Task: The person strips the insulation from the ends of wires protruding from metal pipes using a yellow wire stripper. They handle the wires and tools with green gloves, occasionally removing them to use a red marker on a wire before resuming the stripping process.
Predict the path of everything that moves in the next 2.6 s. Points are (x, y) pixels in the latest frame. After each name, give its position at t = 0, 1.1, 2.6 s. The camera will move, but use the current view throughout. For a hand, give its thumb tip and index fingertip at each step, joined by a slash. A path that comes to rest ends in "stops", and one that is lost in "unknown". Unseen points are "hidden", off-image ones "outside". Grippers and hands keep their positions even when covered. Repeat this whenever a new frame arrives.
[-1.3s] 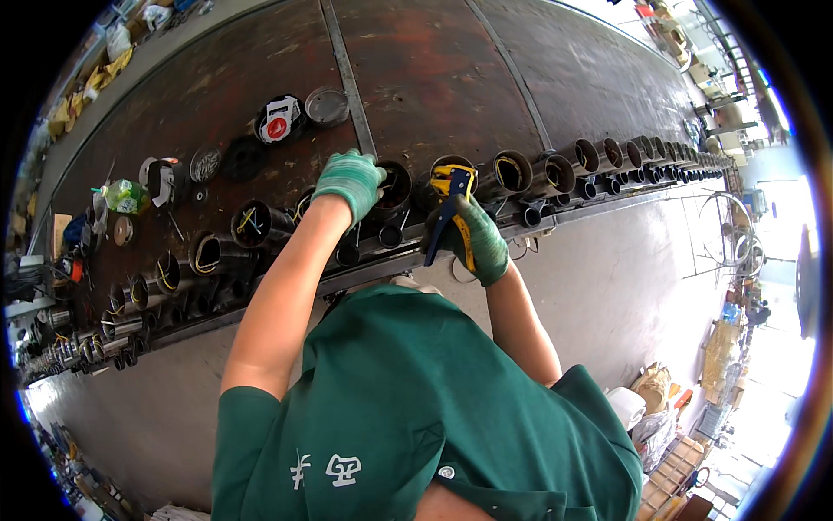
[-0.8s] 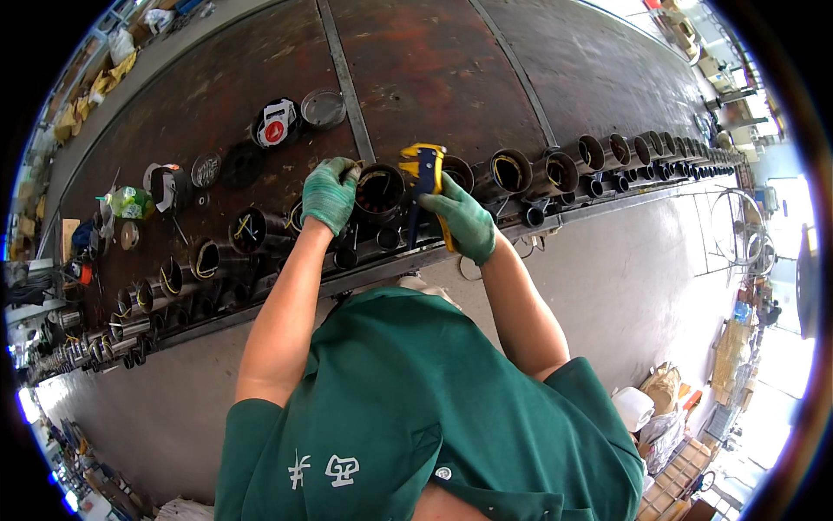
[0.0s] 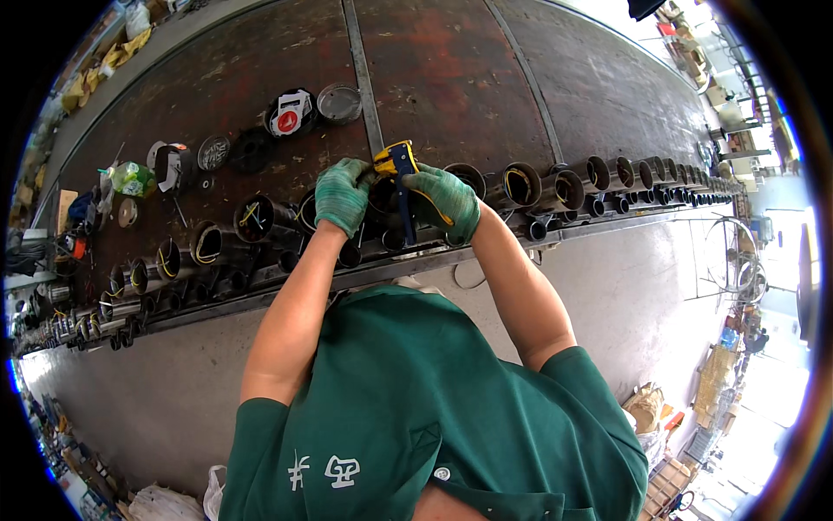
yellow and blue wire stripper: (404, 177) (466, 196) (428, 132)
thin insulated wire: (370, 169) hidden (387, 164)
left hand: (369, 175)/(367, 167) (397, 179)/(409, 172) (389, 160)/(389, 156)
right hand: (404, 179)/(391, 174) (473, 197)/(455, 189) (418, 150)/(423, 136)

